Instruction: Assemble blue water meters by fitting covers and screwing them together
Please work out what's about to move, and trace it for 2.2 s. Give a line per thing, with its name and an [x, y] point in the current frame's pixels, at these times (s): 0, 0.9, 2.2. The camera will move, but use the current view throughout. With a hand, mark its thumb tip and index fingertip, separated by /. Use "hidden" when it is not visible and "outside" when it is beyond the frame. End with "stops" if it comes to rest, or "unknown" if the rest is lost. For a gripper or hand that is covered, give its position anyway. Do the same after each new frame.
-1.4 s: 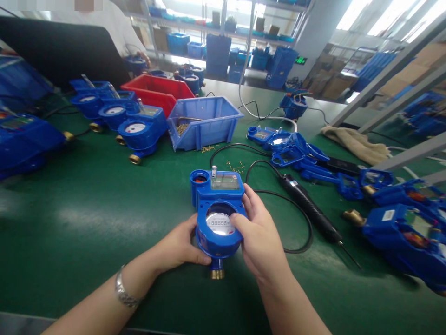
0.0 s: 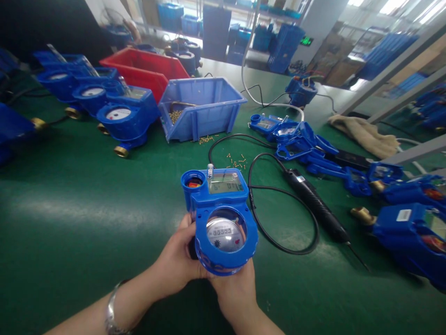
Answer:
left hand: [222, 270]/[221, 224] [213, 266]/[208, 233] [218, 235]/[206, 180]
right hand: [200, 258]/[231, 225] [224, 271]/[232, 225] [267, 178]/[241, 172]

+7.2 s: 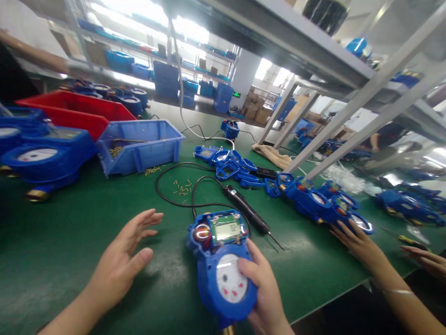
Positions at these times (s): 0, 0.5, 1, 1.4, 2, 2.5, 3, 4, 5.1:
blue water meter: [223, 268] [157, 270] [153, 271] [155, 274] [160, 285] stops
blue display cover with window: [229, 167] [229, 167] [229, 168] [238, 168] [208, 196] [203, 217] [205, 217] [201, 216] [171, 200]
left hand: [152, 238]/[153, 212] [148, 248]/[144, 218] [145, 260]/[154, 234] [154, 245]/[163, 228] [160, 214]/[158, 193] [190, 193]/[186, 193] [193, 217]/[169, 184] [202, 237]/[181, 199] [175, 231]/[182, 211]
right hand: [239, 261]/[236, 234] [178, 252]/[184, 231] [222, 173]/[225, 172] [233, 169]/[235, 170] [228, 183]/[225, 178] [226, 207]/[220, 198] [230, 199]/[224, 195] [225, 200]/[219, 194] [195, 267]/[224, 178]

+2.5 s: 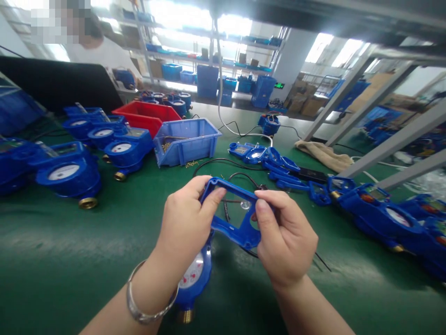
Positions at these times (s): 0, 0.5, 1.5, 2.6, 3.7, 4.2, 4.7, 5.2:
blue water meter: [192, 268] [192, 268] [192, 268] [192, 268] [186, 255] [186, 254] [190, 256] [194, 257]
blue display cover with window: [233, 212] [235, 213] [232, 211] [206, 190] [188, 218] [190, 219] [192, 221] [192, 222]
left hand: [223, 186]/[219, 186] [225, 209]/[205, 175] [232, 230]/[215, 191] [208, 217]/[215, 201] [164, 196]/[184, 209] [161, 194]/[182, 212] [154, 194]/[184, 213] [174, 252]/[189, 210]
right hand: [258, 205]/[253, 195] [264, 197]/[257, 192] [258, 198]/[252, 191] [224, 255]/[259, 174] [194, 236]/[178, 204] [197, 235]/[185, 206] [200, 237]/[186, 206] [201, 238]/[188, 207]

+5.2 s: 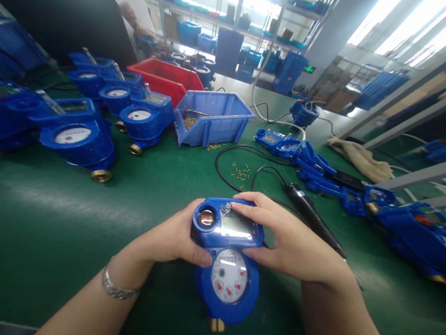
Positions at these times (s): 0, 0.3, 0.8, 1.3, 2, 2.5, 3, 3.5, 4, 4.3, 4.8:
blue water meter: [227, 263] [226, 263] [225, 261] [227, 261] [227, 261] [239, 224] [226, 238] [233, 239] [229, 238] [224, 231] [214, 217]
blue display cover with window: [227, 222] [227, 221] [225, 222] [226, 222] [227, 221] [243, 263] hidden hidden hidden hidden hidden
left hand: [215, 263]/[223, 207] [211, 264]/[220, 208] [223, 238]/[221, 209] [226, 238]/[224, 211] [224, 233]/[225, 217] [219, 264]/[220, 190] [204, 222]/[213, 229] [228, 242]/[234, 234] [225, 239]/[228, 227] [220, 231]/[228, 224] [206, 213]/[213, 218]
right hand: [243, 247]/[227, 206] [243, 247]/[226, 206] [249, 217]/[234, 191] [240, 194]/[227, 207] [242, 196]/[229, 208] [255, 268]/[254, 186] [252, 270]/[252, 250] [286, 260]/[274, 249] [241, 246]/[235, 238] [227, 239]/[221, 233] [244, 176]/[245, 171]

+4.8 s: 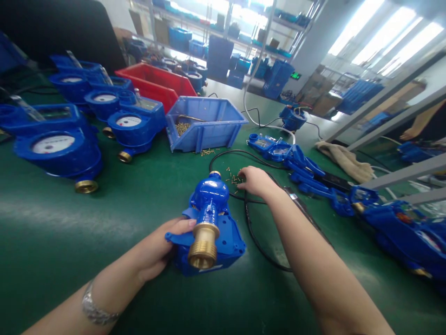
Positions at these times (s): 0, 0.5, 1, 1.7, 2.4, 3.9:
small brass screws: [238, 180] [231, 178] [244, 195] [231, 215] [244, 239] [236, 257]
right hand: [238, 181]/[239, 176] [227, 180]/[229, 175] [241, 191]/[247, 191] [228, 217]/[231, 219] [245, 245]/[243, 242] [243, 253]/[240, 252]

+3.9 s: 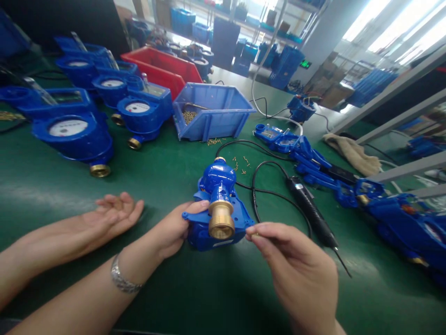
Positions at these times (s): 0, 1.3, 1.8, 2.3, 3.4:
blue water meter: [218, 207] hidden [221, 208] [217, 226] [221, 203]
bunch of blue plastic covers: [314, 167] [318, 164] [295, 142] [76, 160] hidden
right hand: [254, 232]/[252, 231] [308, 173]/[310, 165] [298, 169]/[290, 130] [98, 163]/[70, 153] [290, 148]/[295, 140]

